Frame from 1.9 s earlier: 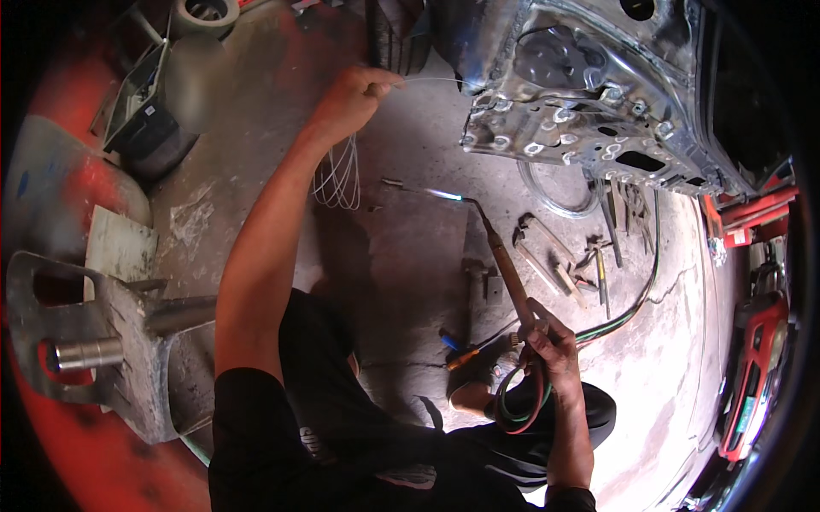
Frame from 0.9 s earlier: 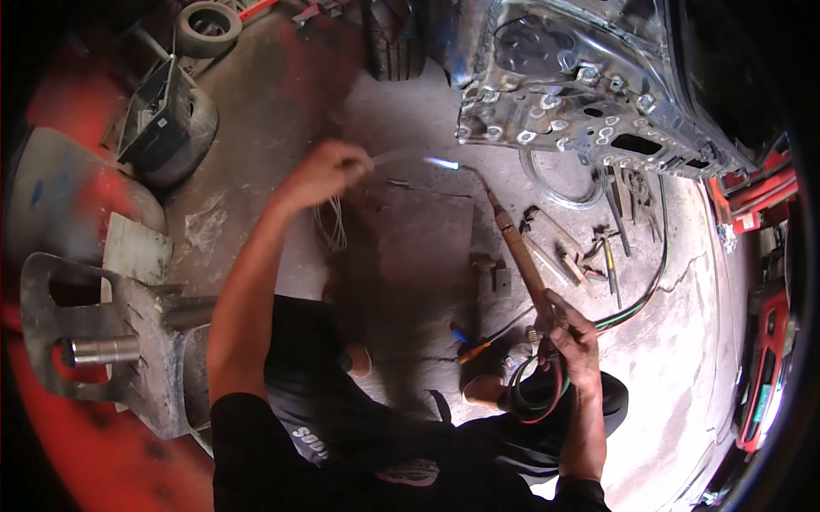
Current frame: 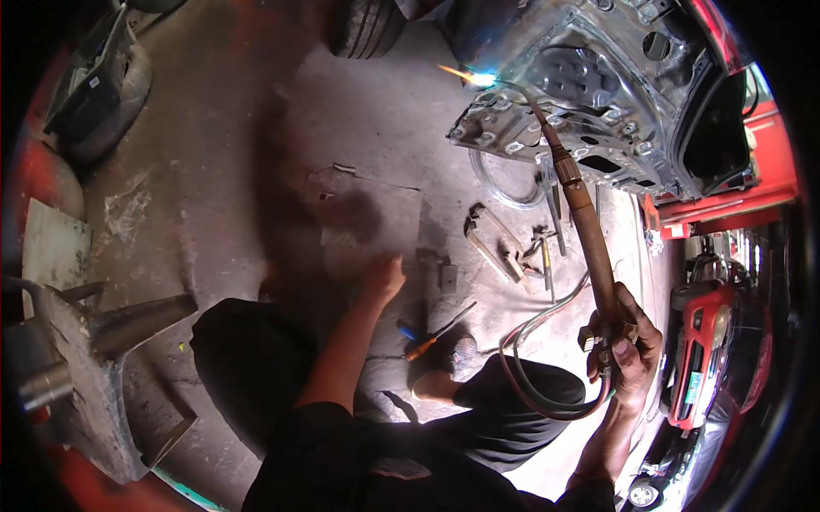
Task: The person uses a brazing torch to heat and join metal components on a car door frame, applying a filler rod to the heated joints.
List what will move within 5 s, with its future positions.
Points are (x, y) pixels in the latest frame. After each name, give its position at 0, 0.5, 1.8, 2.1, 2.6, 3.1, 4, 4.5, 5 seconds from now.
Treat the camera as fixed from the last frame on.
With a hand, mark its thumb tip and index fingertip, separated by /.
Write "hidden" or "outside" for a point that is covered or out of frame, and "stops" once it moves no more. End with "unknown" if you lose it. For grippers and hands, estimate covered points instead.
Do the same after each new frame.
brass brazing torch: (588, 233) (592, 237) (538, 243) (537, 241) (541, 241) stops
left hand: (402, 267)/(404, 261) (598, 262)/(591, 263) (542, 254)/(536, 252) stops
right hand: (619, 343)/(619, 284) (612, 354)/(613, 290) (530, 332)/(544, 286) (530, 331)/(544, 284) (533, 331)/(548, 284) (537, 330)/(551, 284) (538, 331)/(550, 285) stops

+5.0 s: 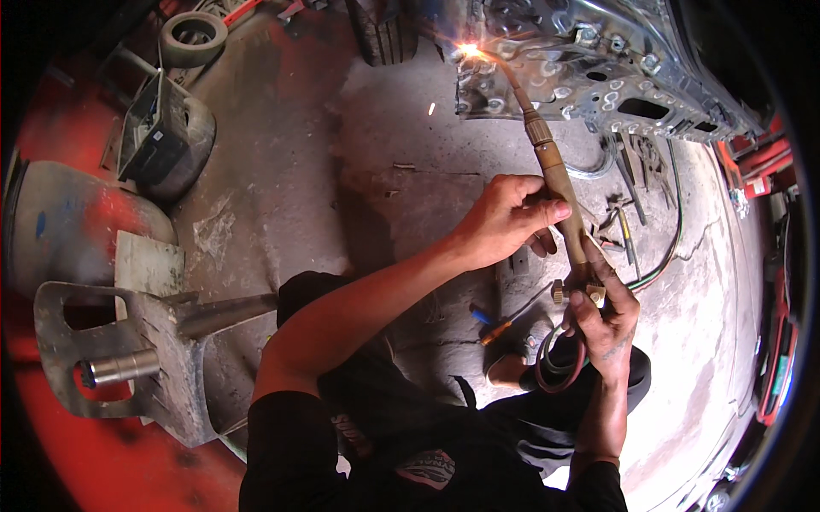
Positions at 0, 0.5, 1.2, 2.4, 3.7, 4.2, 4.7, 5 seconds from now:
brass brazing torch: (561, 192) (562, 190) (570, 182) (576, 175) (585, 165) stops
left hand: (565, 210)/(565, 210) (567, 210)/(566, 210) (577, 206)/(576, 208) (583, 201)/(584, 205) (589, 187)/(597, 198) stops
right hand: (574, 296)/(583, 245) (576, 299)/(586, 243) (582, 297)/(596, 241) (596, 293)/(611, 238) (613, 287)/(628, 231) (625, 290)/(631, 228) (603, 288)/(627, 224) (601, 290)/(626, 224)

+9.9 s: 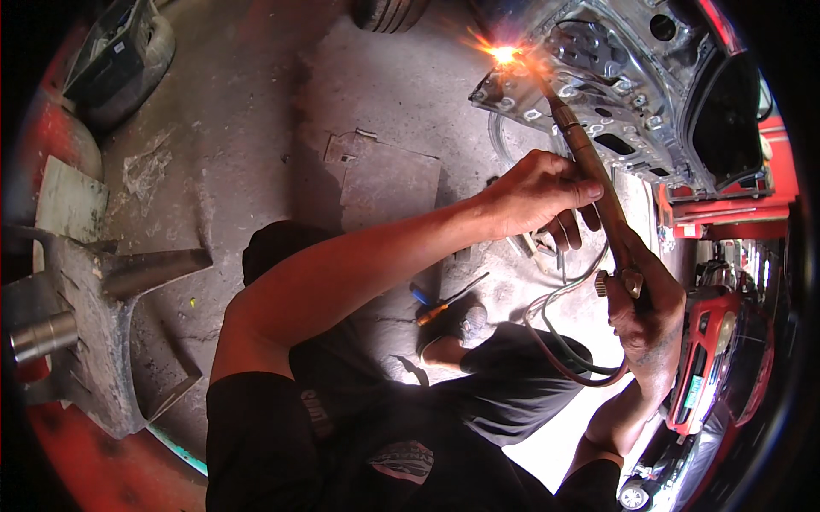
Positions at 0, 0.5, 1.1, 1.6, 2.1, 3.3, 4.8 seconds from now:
brass brazing torch: (597, 174) (597, 174) (596, 173) (594, 173) (595, 174) (576, 187) (563, 193)
left hand: (594, 190)/(596, 206) (597, 191)/(597, 204) (597, 190)/(596, 203) (594, 188)/(594, 201) (595, 189)/(596, 204) (581, 207)/(578, 217) (563, 182)/(554, 187)
right hand: (613, 283)/(625, 233) (603, 281)/(622, 233) (610, 281)/(622, 230) (614, 283)/(621, 231) (608, 278)/(621, 234) (589, 292)/(603, 248) (598, 241)/(573, 211)

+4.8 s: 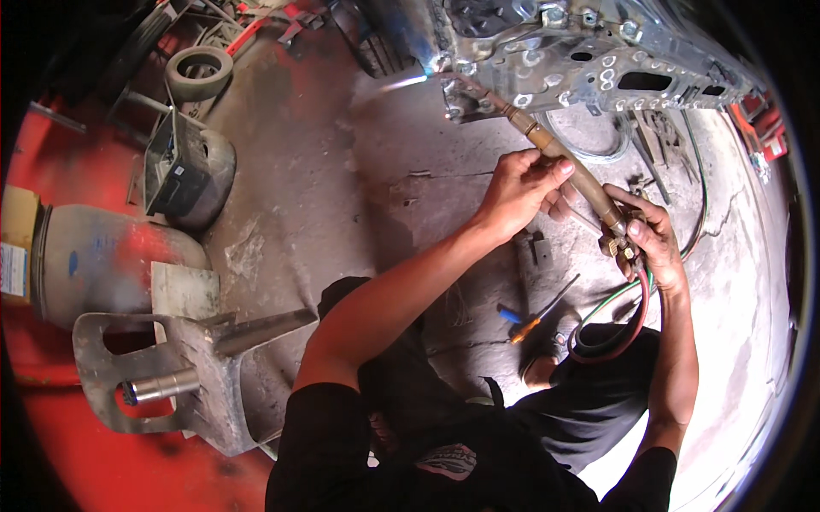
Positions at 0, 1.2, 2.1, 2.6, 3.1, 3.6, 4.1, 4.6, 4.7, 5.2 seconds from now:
brass brazing torch: (577, 175) (572, 182) (574, 198) (563, 237) (568, 225) (555, 233) (589, 215) (562, 213) (549, 213) (599, 227)
looped filler wire bundle: (455, 302) (455, 302) (455, 302) (455, 302) (459, 296) (446, 294) (403, 262) (431, 285) (438, 286) (449, 278)
left hand: (567, 165)/(569, 172) (563, 170)/(566, 179) (565, 189)/(567, 194) (496, 303)/(495, 291) (453, 279)/(445, 271) (444, 263)/(440, 263) (378, 208)/(385, 224) (440, 227)/(444, 239) (460, 255)/(456, 267) (504, 276)/(496, 264)
right hand: (629, 221)/(604, 190) (625, 236)/(601, 198) (612, 272)/(603, 217) (582, 294)/(582, 252) (589, 291)/(588, 251) (591, 321)/(588, 263) (614, 301)/(614, 240) (591, 294)/(592, 237) (585, 294)/(583, 239) (616, 317)/(617, 261)

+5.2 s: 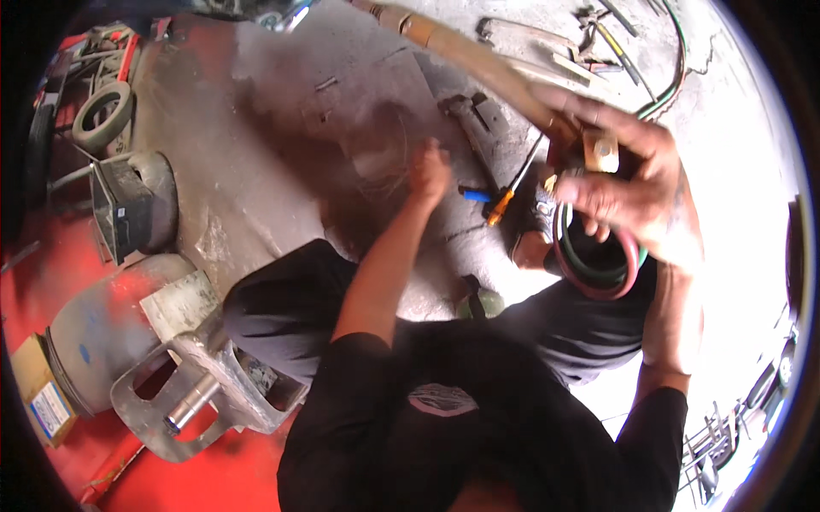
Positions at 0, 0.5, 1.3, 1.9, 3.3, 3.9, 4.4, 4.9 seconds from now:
brass brazing torch: (484, 64) (446, 90) (442, 98) (435, 101) (433, 101) (454, 89) (461, 90) (408, 103)
looped filler wire bundle: (391, 160) (391, 160) (391, 160) (391, 160) (391, 160) hidden hidden (389, 186)
small dark hammer: (474, 141) (452, 136) (173, 89) (161, 69) (135, 81) (373, 152) (444, 189) (444, 189)
left hand: (451, 153)/(439, 144) (446, 144)/(437, 140) (220, 80)/(203, 64) (208, 67)/(194, 50) (205, 72)/(192, 53) (382, 160)/(378, 145) (426, 180)/(415, 154) (390, 177)/(384, 163)
right hand: (561, 199)/(544, 106) (525, 199)/(501, 125) (503, 180)/(490, 122) (500, 184)/(485, 125) (494, 189)/(480, 130) (515, 167)/(502, 109) (519, 168)/(508, 108) (503, 211)/(479, 122)

